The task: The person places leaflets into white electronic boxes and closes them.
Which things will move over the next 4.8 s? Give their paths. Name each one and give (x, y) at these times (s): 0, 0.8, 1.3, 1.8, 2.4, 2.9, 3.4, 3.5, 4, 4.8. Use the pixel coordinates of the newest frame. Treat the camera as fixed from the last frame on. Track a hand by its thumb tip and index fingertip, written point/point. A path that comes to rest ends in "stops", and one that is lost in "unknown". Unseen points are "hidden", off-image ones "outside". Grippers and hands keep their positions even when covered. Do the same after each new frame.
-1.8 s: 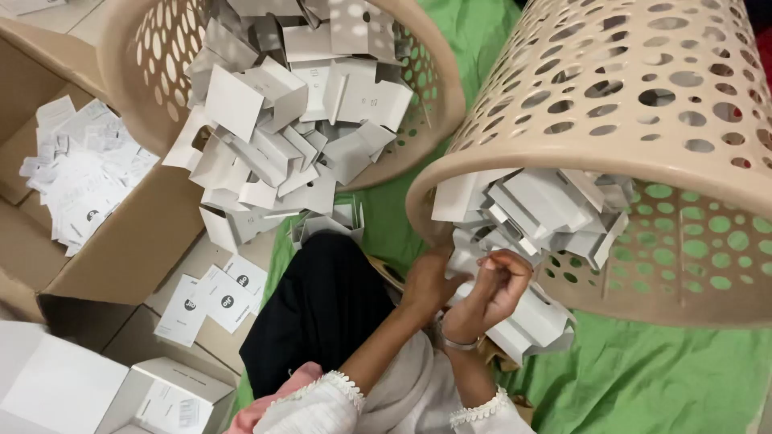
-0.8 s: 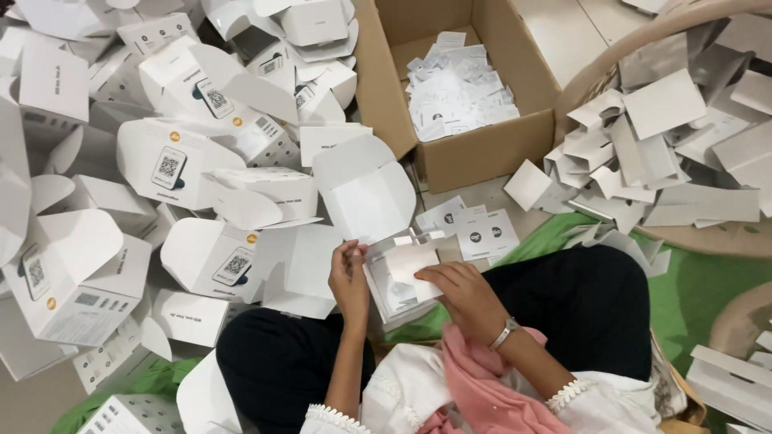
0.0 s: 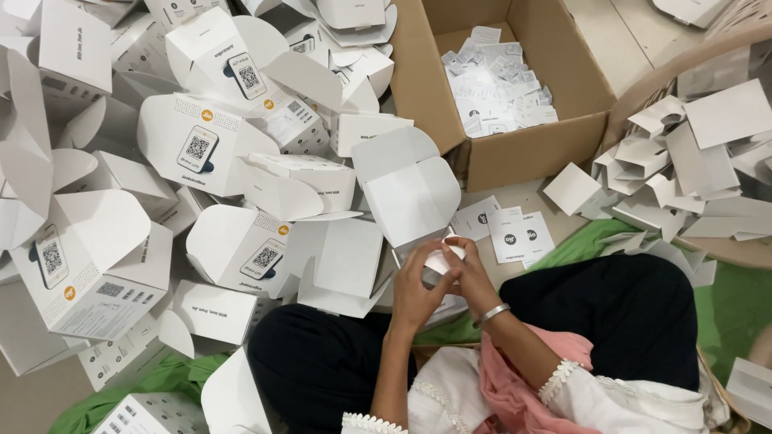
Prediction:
folded white cardboard insert: (442, 262) (428, 264) (432, 255) (426, 256) (426, 256) hidden hidden hidden hidden hidden
white cardboard insert with round hole: (574, 190) (574, 190) (574, 190) (574, 190) (553, 184) (500, 262) (455, 281) stops
left hand: (458, 269)/(440, 243) (397, 244)/(406, 243) (417, 250)/(426, 250) (505, 243)/(494, 231) (531, 199)/(530, 199) (495, 231)/(491, 225) (443, 250)/(439, 239) (438, 243)/(434, 232) (435, 240)/(433, 230) (427, 249)/(432, 234)
right hand: (447, 251)/(451, 241) (434, 268)/(429, 249) (427, 263)/(425, 237) (552, 226)/(561, 210) (578, 219)/(588, 210) (521, 231)/(542, 199) (463, 244)/(449, 232) (461, 242)/(448, 230) (461, 240)/(447, 226) (458, 244)/(440, 230)

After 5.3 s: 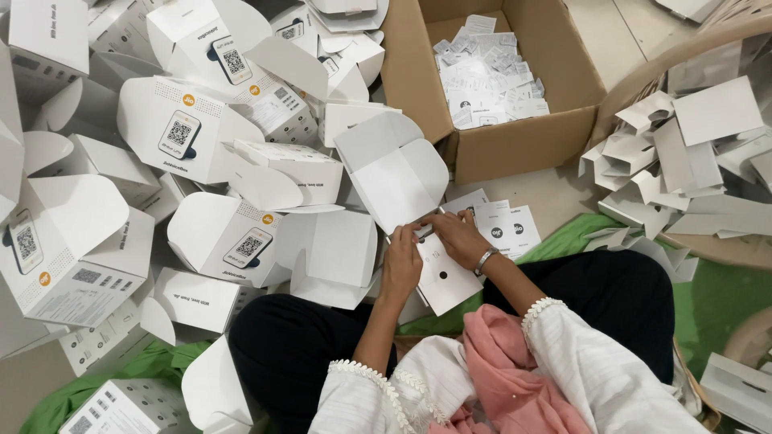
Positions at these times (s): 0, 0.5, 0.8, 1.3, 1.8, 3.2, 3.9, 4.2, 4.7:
white product box with hinged lid: (417, 235) (422, 234) (420, 233) (421, 229) (418, 228) (417, 224) (414, 234) (420, 251) (429, 239)
white cardboard insert with round hole: (442, 270) (444, 267) (442, 264) (440, 255) (437, 249) (458, 266) stops
left hand: (410, 244)/(417, 229) (406, 241)/(409, 223) (408, 240)/(407, 221) (412, 238)/(408, 215) (407, 243)/(409, 217) (525, 230)/(527, 212) (343, 210)/(351, 206) (365, 203)/(371, 207) (400, 202)/(405, 188)
right hand: (441, 233)/(423, 226) (443, 273)/(426, 238) (450, 273)/(420, 240) (440, 279)/(419, 231) (441, 258)/(425, 227) (536, 211)/(539, 199) (453, 253)/(452, 220) (459, 266)/(451, 233) (482, 240)/(481, 235)

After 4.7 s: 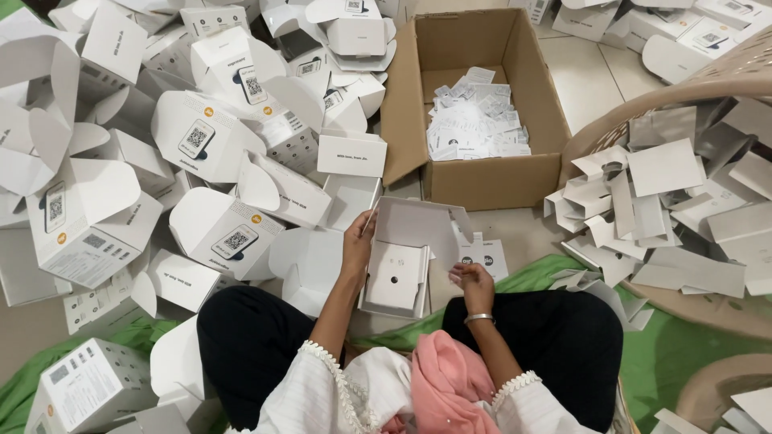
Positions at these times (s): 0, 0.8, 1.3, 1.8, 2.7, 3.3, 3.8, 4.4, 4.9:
white product box with hinged lid: (401, 263) (394, 272) (400, 275) (409, 280) (427, 273) (421, 273) (464, 247) (444, 113) (469, 46)
left hand: (373, 223)/(380, 211) (365, 253)/(370, 231) (342, 257)/(363, 241) (361, 262)/(376, 243) (405, 256)/(396, 239) (407, 269)/(395, 247) (360, 240)/(349, 219) (367, 240)/(357, 223) (372, 245)/(356, 222)
right hand: (458, 273)/(457, 268) (443, 271)/(438, 256) (444, 271)/(441, 255) (450, 269)/(444, 255) (479, 249)/(459, 247) (436, 277)/(451, 242) (468, 211)/(458, 206) (469, 85)/(466, 86) (513, 27)/(497, 50)

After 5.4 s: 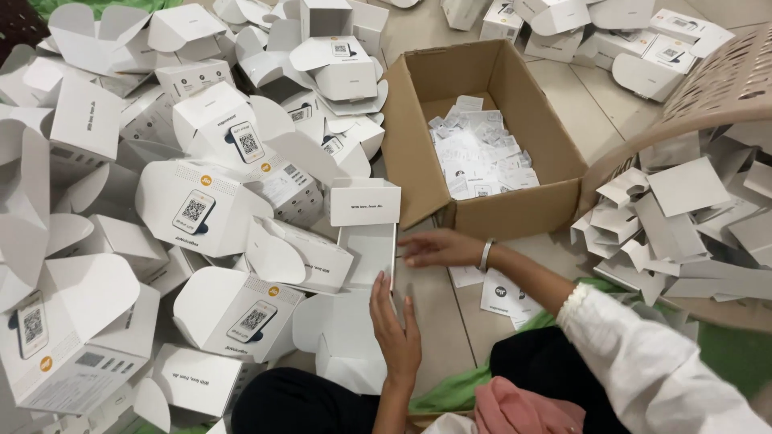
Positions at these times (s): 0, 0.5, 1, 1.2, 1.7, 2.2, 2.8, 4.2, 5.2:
white product box with rounded flaps: (356, 289) (367, 286) (451, 320) (488, 282) (439, 311) (438, 296) (444, 301) (428, 293) (428, 293)
white Jio leaflets: hidden hidden hidden hidden hidden hidden hidden (478, 162) (493, 244)
white printed product box: (298, 254) (298, 254) (298, 254) (346, 266) (326, 267) stops
left hand: (406, 297)/(387, 275) (348, 298)/(354, 288) (388, 298)/(388, 287) (364, 294)/(369, 281) (372, 292)/(363, 276) (392, 295)/(372, 276) (425, 302)/(423, 279) (476, 149)/(473, 137) (481, 235)/(474, 238)
right hand: (412, 263)/(397, 244) (401, 319)/(395, 279) (484, 297)/(483, 268) (563, 270)/(582, 244) (408, 395)/(398, 357) (439, 377)/(439, 358) (475, 296)/(467, 285) (522, 230)/(525, 217) (542, 256)/(556, 248)

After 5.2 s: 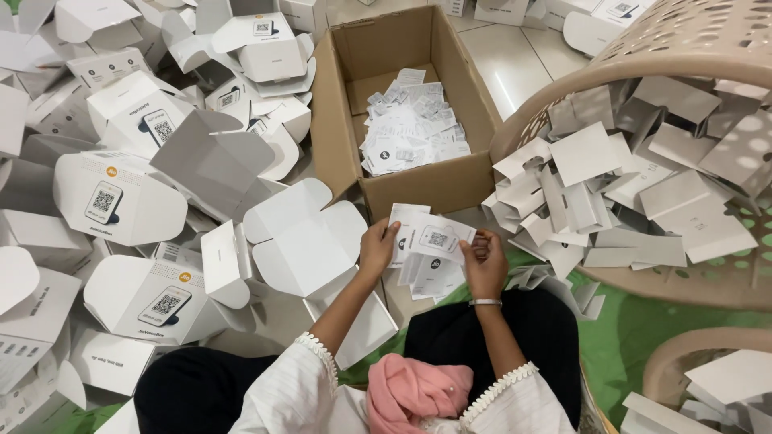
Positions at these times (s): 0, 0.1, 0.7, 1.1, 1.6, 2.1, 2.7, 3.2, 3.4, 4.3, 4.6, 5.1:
white Jio leaflets: (413, 231) (404, 232) (418, 229) (467, 216) (472, 212) (474, 215) (475, 212) (468, 211) (462, 202) (438, 202) (378, 257) (361, 315)
white leaflet with QR code: (442, 240) (465, 223) (378, 213) (393, 225) (422, 281) (431, 283) (412, 242) (423, 280) stops
small white label: hidden hidden hidden hidden hidden hidden hidden hidden hidden (385, 123) (365, 264) (357, 303)
left hand: (400, 223)/(397, 226) (397, 223)/(393, 230) (401, 220)/(395, 215) (379, 217)/(382, 220) (402, 257)/(391, 241) (428, 303)/(448, 247) (408, 259)/(401, 238) (423, 209)/(424, 203) (407, 142)/(411, 140) (389, 128)/(381, 124) (368, 271)/(363, 275) (365, 315)/(347, 296)
right hand: (459, 242)/(474, 233) (479, 238)/(484, 238) (453, 237)/(443, 240) (468, 236)/(471, 235) (478, 233)/(480, 229) (479, 236)/(480, 234) (480, 233)/(480, 233) (474, 233)/(474, 232) (468, 225)/(467, 225) (446, 225)/(445, 225) (400, 270)/(401, 261) (384, 326)/(385, 298)

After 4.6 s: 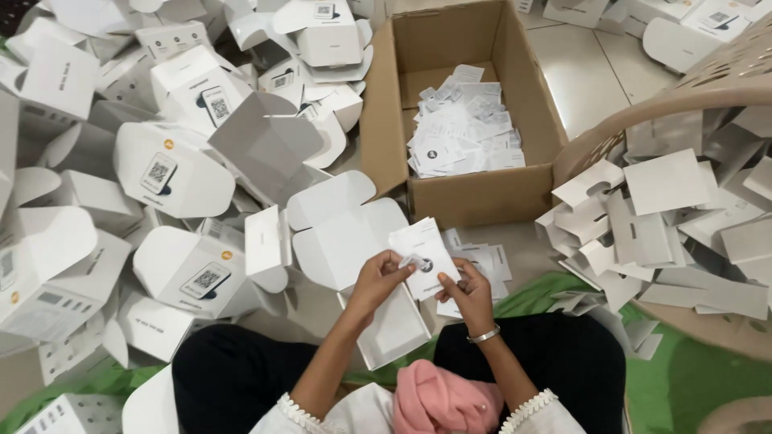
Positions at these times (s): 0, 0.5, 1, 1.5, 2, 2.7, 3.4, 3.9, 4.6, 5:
white product box with rounded flaps: (372, 295) (382, 292) (378, 281) stops
white Jio leaflets: (425, 257) (398, 312) (400, 311) (400, 311) (400, 311) hidden hidden hidden hidden hidden
small white label: (410, 262) (393, 298) (402, 303) (402, 303) (402, 303) hidden hidden hidden hidden hidden
white cardboard insert with tabs: hidden hidden (634, 294) (620, 278) (537, 300) (403, 334) (390, 304) (390, 302) (375, 293) (397, 302)
left hand: (411, 268)/(405, 272) (400, 312)/(383, 290) (480, 294)/(478, 272) (569, 300)/(579, 290) (516, 316)/(516, 299) (393, 286)/(386, 285) (379, 296)/(384, 277) (394, 305)/(393, 289) (375, 324)/(391, 300) (384, 324)/(405, 315)
right hand: (445, 272)/(445, 263) (422, 327)/(425, 298) (522, 281)/(531, 271) (634, 299)/(642, 299) (546, 299)/(557, 290) (427, 325)/(440, 307) (426, 299)/(435, 292) (406, 309)/(410, 290) (456, 293)/(441, 286) (419, 305)/(430, 274)

